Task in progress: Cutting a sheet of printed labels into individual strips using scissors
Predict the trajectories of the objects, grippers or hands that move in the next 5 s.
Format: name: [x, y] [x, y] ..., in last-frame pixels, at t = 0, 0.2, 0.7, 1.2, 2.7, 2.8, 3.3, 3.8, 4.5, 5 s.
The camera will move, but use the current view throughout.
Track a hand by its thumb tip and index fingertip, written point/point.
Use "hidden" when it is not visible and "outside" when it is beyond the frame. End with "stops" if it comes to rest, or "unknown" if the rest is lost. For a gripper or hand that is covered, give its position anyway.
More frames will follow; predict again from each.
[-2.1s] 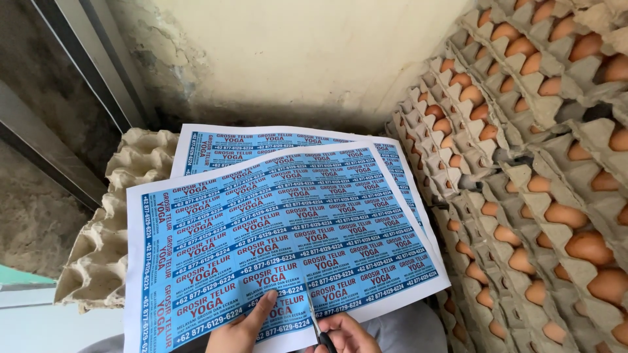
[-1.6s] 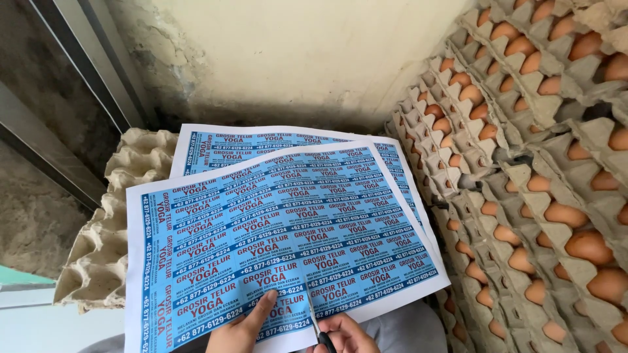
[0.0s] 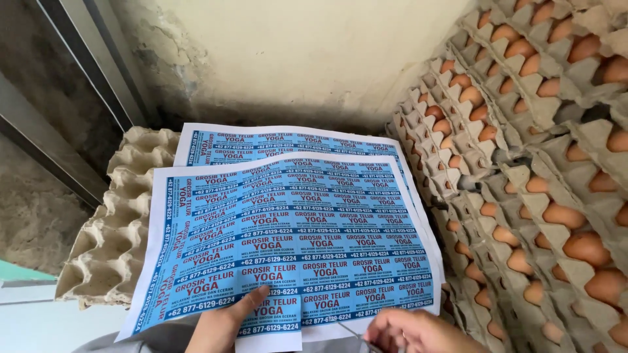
black-handled scissors: hidden [366, 310] [351, 288] [341, 262] [349, 282] [350, 283] [349, 283] [348, 285] [343, 287] [342, 287]
sheet of blue printed labels: [290, 237] [290, 236] [292, 235] [295, 211] [288, 231] stops
single blue label with white margin: [270, 320] [269, 318] [270, 317] [269, 286] [271, 309] stops
left hand: [266, 282]/[241, 258] [265, 280]/[248, 257] [263, 283]/[260, 274] [246, 282]/[233, 274] [278, 308]/[271, 274] stops

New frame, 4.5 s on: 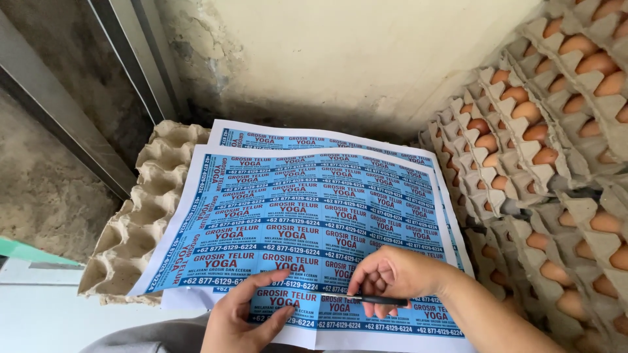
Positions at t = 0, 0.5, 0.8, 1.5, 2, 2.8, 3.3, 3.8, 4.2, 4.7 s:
black-handled scissors: [363, 298] [362, 298] [361, 298] [359, 300] [355, 300] [352, 300] [351, 300] [350, 300] [346, 299] [344, 299]
right hand: [363, 306]/[352, 300] [362, 308]/[353, 300] [364, 305]/[354, 299] [359, 313]/[348, 300] [360, 312]/[347, 300] [357, 313]/[345, 301] [354, 310]/[342, 301] [354, 311]/[343, 301] [352, 306]/[339, 299] [346, 309]/[338, 301]

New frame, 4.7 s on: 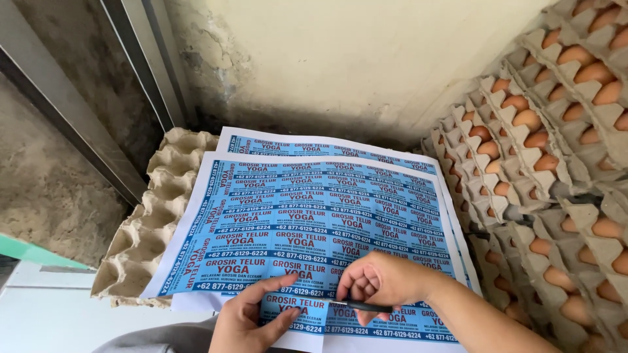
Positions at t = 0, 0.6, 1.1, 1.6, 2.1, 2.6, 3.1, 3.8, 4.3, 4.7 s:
black-handled scissors: [348, 303] [346, 304] [345, 304] [345, 304] [341, 305] [340, 306] [338, 306] [337, 306] [334, 306] [331, 307]
right hand: [350, 313]/[342, 305] [353, 314]/[340, 304] [347, 314]/[338, 306] [347, 314]/[339, 305] [346, 314]/[336, 306] [344, 315]/[335, 306] [346, 317]/[334, 304] [343, 320]/[334, 304] [339, 317]/[330, 306] [339, 328]/[328, 307]

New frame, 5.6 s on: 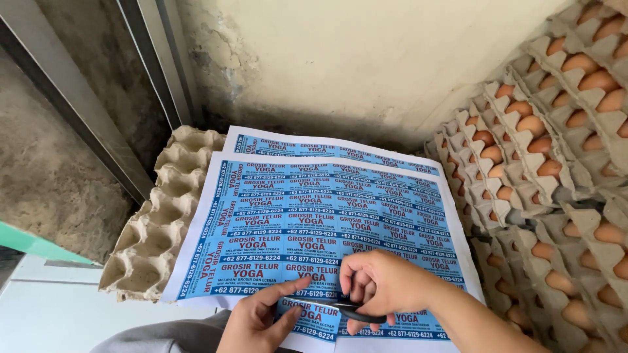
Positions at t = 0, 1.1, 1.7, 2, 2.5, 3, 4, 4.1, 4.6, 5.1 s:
black-handled scissors: [339, 306] [335, 306] [331, 306] [354, 299] [488, 323] [496, 332] [503, 250] [483, 242] [472, 259] [499, 277]
sheet of blue printed labels: [326, 239] [326, 240] [327, 236] [322, 228] [327, 238] [331, 241] [297, 176] [288, 187] [292, 210] [298, 210]
single blue label with white margin: [306, 324] [307, 325] [305, 326] [294, 316] [301, 325] [306, 331] [270, 290] [270, 289] [268, 300] [304, 298]
left hand: [301, 310]/[310, 279] [302, 311]/[311, 281] [302, 313]/[309, 279] [288, 301]/[289, 263] [293, 309]/[276, 254] [298, 321]/[272, 257] [261, 279]/[230, 212] [264, 276]/[233, 217] [255, 288]/[235, 225] [283, 295]/[275, 275]
right hand: [348, 324]/[349, 294] [343, 325]/[341, 301] [336, 315]/[338, 301] [360, 319]/[358, 293] [466, 330]/[493, 305] [468, 327]/[499, 311] [474, 257]/[502, 231] [458, 251]/[482, 226] [452, 266]/[473, 239] [468, 282]/[496, 254]

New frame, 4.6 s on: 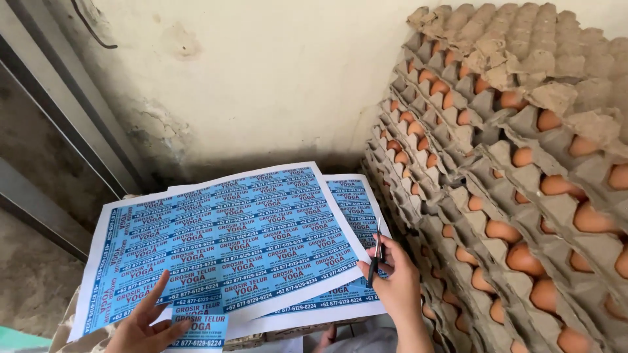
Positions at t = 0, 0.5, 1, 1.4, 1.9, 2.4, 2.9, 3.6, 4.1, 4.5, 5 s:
black-handled scissors: [376, 255] [384, 264] [329, 292] [320, 300] [328, 296] [317, 318] [299, 343] [294, 340] stops
single blue label with white margin: [199, 331] [233, 323] [290, 301] [285, 311] [291, 302] [261, 281] [274, 291] [271, 296] [271, 295] [269, 293] [266, 293]
left hand: [182, 321]/[164, 272] [212, 324]/[203, 308] [280, 315]/[262, 307] [276, 308]/[276, 288] [290, 321]/[281, 303] [274, 306]/[262, 280] [285, 318]/[278, 295] [285, 321]/[277, 297] [283, 319]/[276, 296] [281, 319]/[274, 296] [278, 318]/[271, 293]
right hand: [360, 265]/[375, 238] [361, 275]/[379, 245] [308, 303]/[315, 279] [301, 312]/[307, 286] [309, 303]/[316, 280] [306, 321]/[304, 300] [287, 349]/[290, 330] outside/[288, 336] outside/[286, 335] [280, 347]/[287, 337] [281, 351]/[287, 340]

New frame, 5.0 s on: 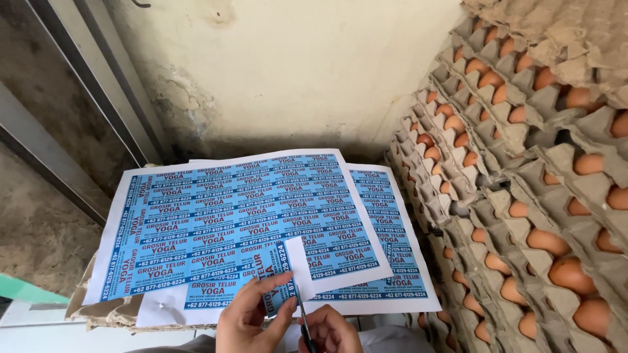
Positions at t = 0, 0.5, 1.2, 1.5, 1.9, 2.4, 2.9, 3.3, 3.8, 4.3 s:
black-handled scissors: [304, 326] [291, 325] [282, 332] [283, 332] [283, 333] [287, 334] [287, 334] [288, 335] [290, 337] [294, 340]
single blue label with white margin: [285, 276] [269, 277] [259, 287] [261, 286] [260, 287] [267, 291] [269, 293] [271, 295] [271, 297] [275, 300]
left hand: [295, 303]/[289, 277] [279, 301]/[273, 277] [258, 305]/[247, 276] [259, 306]/[249, 277] [258, 307]/[247, 277] [265, 312]/[255, 283] [265, 313]/[257, 284] [268, 314]/[261, 285] [269, 313]/[263, 286] [275, 317]/[268, 289]
right hand: [294, 336]/[301, 326] [282, 339]/[289, 328] [285, 324]/[279, 329] [282, 323]/[279, 329] [273, 337]/[279, 332] [303, 312]/[285, 326] [293, 318]/[284, 326] [294, 316]/[285, 324] [302, 309]/[297, 318] [302, 311]/[297, 319]

